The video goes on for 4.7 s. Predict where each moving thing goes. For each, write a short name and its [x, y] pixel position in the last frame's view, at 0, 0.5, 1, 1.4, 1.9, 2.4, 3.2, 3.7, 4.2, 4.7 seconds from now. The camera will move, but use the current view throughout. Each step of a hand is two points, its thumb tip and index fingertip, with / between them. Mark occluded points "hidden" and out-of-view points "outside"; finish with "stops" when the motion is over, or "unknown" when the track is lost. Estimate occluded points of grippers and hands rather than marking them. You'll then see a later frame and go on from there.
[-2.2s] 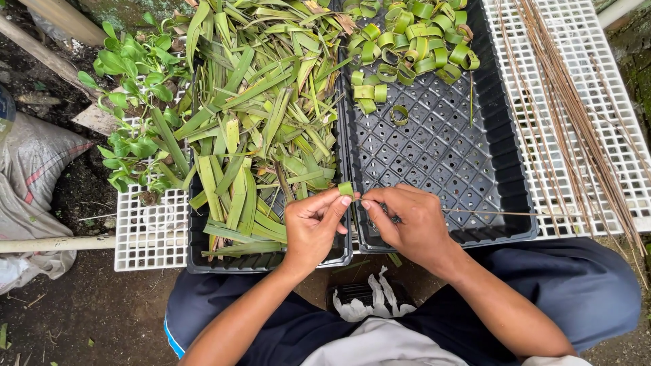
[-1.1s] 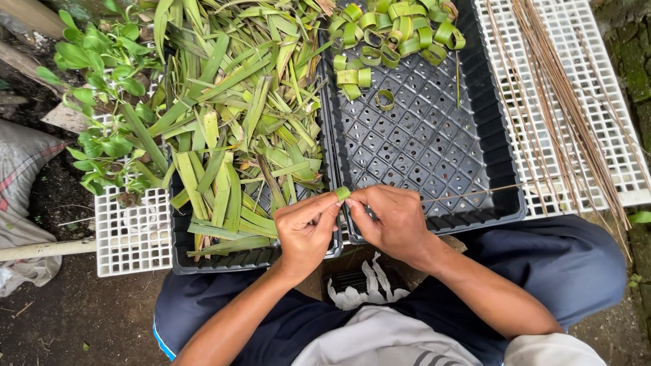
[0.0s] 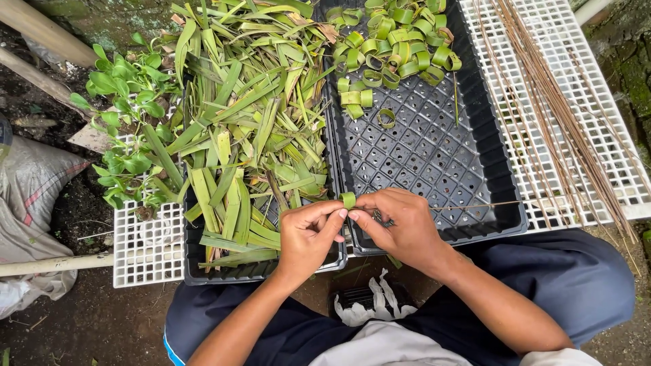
thin brown stick: [439, 208] [431, 206] [433, 202] [439, 201] [442, 202] [444, 207] [463, 265] [453, 203] [483, 205] [529, 213]
green leaf ring: [349, 200] [350, 212] [354, 215] [352, 211] [352, 209] [354, 208] [332, 179] [337, 164] [358, 140] [335, 111]
left hand: [343, 213]/[347, 207] [345, 217]/[351, 217] [346, 222]/[354, 222] [344, 218]/[353, 215] [346, 217]/[355, 217] [351, 219]/[354, 211] [329, 192]/[334, 189] [333, 174]/[337, 169] [348, 150]/[354, 143] [337, 125]/[340, 124]
right hand: [354, 210]/[353, 206] [356, 218]/[350, 220] [359, 222]/[350, 223] [363, 213]/[352, 214] [364, 211]/[355, 215] [362, 212]/[360, 215] [381, 225]/[370, 215] [396, 194]/[396, 194] [419, 184]/[419, 180] [465, 167]/[462, 177]

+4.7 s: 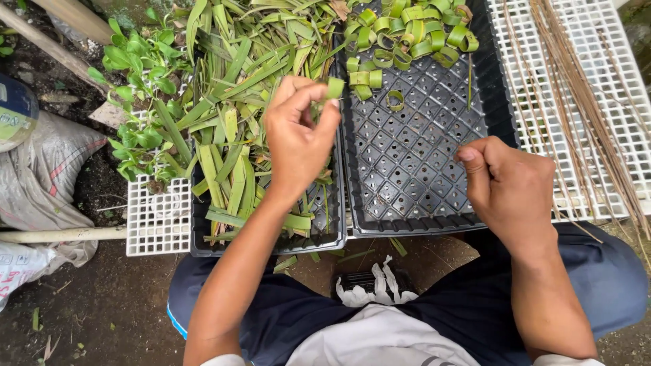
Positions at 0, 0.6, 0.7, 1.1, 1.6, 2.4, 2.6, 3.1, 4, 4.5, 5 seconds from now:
thin brown stick: [529, 198] [447, 163] [441, 170] [442, 174] [455, 158] stops
green leaf strip: hidden [279, 218] [284, 220] [296, 183] [295, 182] [344, 152] [354, 161] [354, 160] [362, 174] [361, 171] [365, 161]
left hand: [336, 103]/[340, 102] [285, 182]/[293, 183] [280, 217]/[290, 209] [293, 193]/[297, 188] [302, 175]/[303, 173] [346, 139]/[343, 135] [357, 149]/[355, 141] [350, 159]/[355, 143] [347, 164]/[363, 158] [349, 167]/[359, 156] [362, 173]/[365, 166]
right hand: [466, 150]/[463, 160] [439, 176]/[416, 159] [430, 195]/[407, 181] [421, 200]/[398, 190] [328, 159]/[339, 163] [362, 187]/[348, 184] [361, 186]/[351, 188] [362, 177]/[368, 146] [374, 177]/[377, 147] [371, 181]/[377, 160] [370, 174]/[372, 154]

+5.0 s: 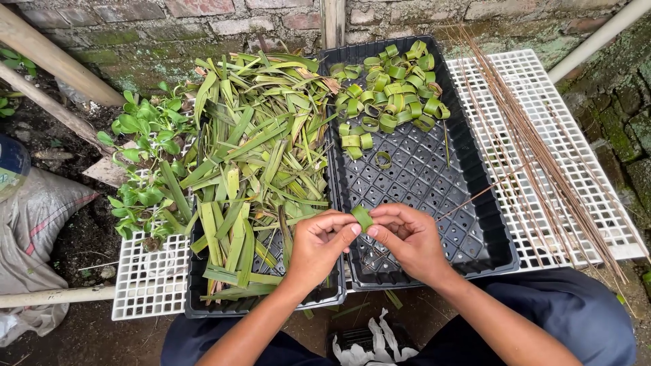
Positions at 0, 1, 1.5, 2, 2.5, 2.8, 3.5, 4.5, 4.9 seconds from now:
thin brown stick: [460, 206] [460, 206] [460, 206] [460, 206] [456, 210] [452, 221] [460, 231] [460, 240] [459, 234]
green leaf strip: [362, 217] [360, 217] [359, 216] [358, 216] [337, 218] [356, 209] [364, 215] [375, 221] [372, 216]
left hand: [359, 228]/[361, 221] [360, 225]/[364, 225] [359, 225]/[362, 223] [361, 225]/[366, 215] [338, 227]/[341, 217] [357, 218]/[358, 208] [364, 228]/[366, 215] [369, 228]/[380, 220] [366, 228]/[376, 216]
right hand: [367, 228]/[367, 209] [365, 226]/[365, 217] [368, 224]/[366, 217] [363, 224]/[360, 218] [378, 260]/[373, 257] [384, 245]/[385, 250] [388, 226]/[378, 222] [383, 227]/[372, 228] [386, 225]/[377, 224]

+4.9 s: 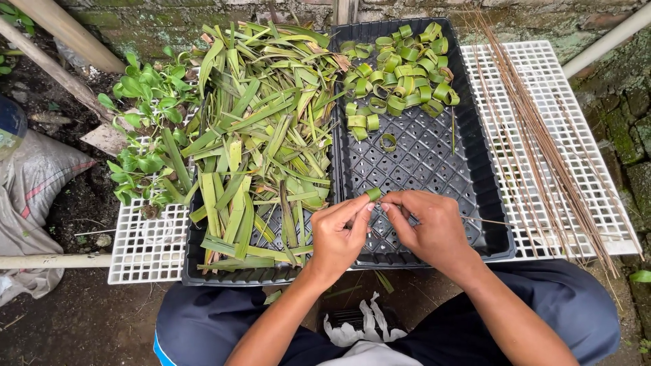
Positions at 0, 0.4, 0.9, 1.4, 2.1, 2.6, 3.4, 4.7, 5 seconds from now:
thin brown stick: [460, 217] [456, 213] [462, 213] [452, 208] [457, 208] [465, 205] [460, 222] [473, 235] [494, 243]
green leaf strip: [374, 193] [374, 194] [379, 203] [375, 215] [380, 217] [379, 211] [376, 208] [373, 216] [372, 193]
left hand: [368, 205]/[379, 193] [367, 205]/[372, 193] [372, 210]/[377, 205] [371, 221]/[377, 219] [374, 224]/[381, 219] [375, 222]/[381, 214] [376, 219]/[378, 211] [370, 221]/[377, 222] [373, 199]/[380, 199]
right hand: [388, 203]/[379, 202] [389, 202]/[379, 203] [386, 209]/[382, 210] [382, 218]/[376, 219] [387, 219]/[380, 221] [394, 209]/[388, 215] [392, 217]/[385, 218] [428, 228]/[435, 246] [448, 227]/[450, 231]

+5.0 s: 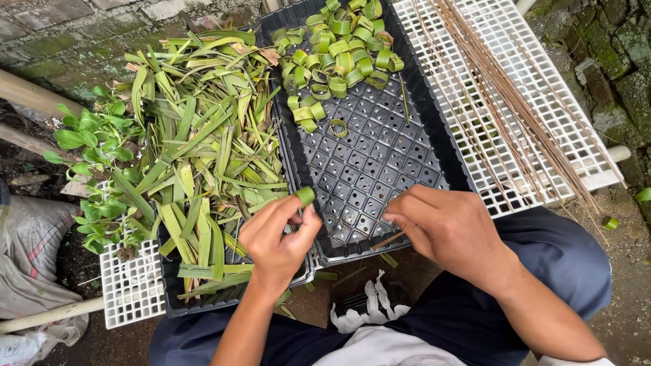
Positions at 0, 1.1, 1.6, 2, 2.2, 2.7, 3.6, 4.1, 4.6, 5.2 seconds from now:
thin brown stick: [437, 219] [389, 203] [381, 157] stops
yellow-green leaf strip with orange edge: hidden [235, 275] [273, 265] [256, 249] [240, 237] [245, 236] [262, 234] [275, 244] [283, 247] [279, 242]
left hand: [308, 201]/[313, 200] [216, 244]/[224, 235] [261, 276]/[265, 269] [254, 252]/[257, 252] [242, 234]/[237, 242] [238, 225]/[234, 231] [271, 233]/[270, 221] [267, 238]/[274, 225] [271, 241]/[283, 237] [275, 241]/[287, 236]
right hand: [388, 213]/[392, 216] [350, 226]/[343, 226] [337, 211]/[325, 199] [349, 213]/[339, 199] [342, 218]/[333, 207] [275, 258]/[269, 263] [289, 249]/[280, 246] [292, 245]/[298, 212] [299, 242]/[299, 218] [299, 246]/[308, 226]

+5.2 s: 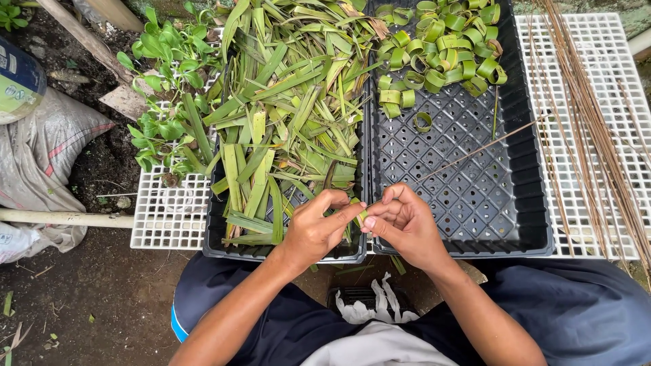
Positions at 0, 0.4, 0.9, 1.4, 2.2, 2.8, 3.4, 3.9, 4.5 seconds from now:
thin brown stick: [464, 158] [464, 158] [464, 158] [464, 158] [489, 177] [488, 191] [491, 197] [488, 194] [488, 200]
yellow-green leaf strip with orange edge: [359, 211] [359, 214] [359, 205] [357, 202] [372, 156] [387, 166] [397, 178] stops
left hand: [347, 209]/[364, 207] [347, 207]/[361, 204] [357, 215]/[360, 208] [360, 213]/[361, 201] [375, 167]/[376, 157] [390, 178]/[393, 163] [390, 183]/[401, 175] [393, 188]/[397, 177] [391, 190]/[396, 184]
right hand: [368, 221]/[381, 205] [366, 224]/[381, 205] [365, 223]/[382, 206] [366, 219]/[374, 209] [420, 174]/[407, 171] [407, 175]/[402, 174] [408, 183]/[408, 193] [411, 182]/[407, 185] [410, 187]/[405, 187]

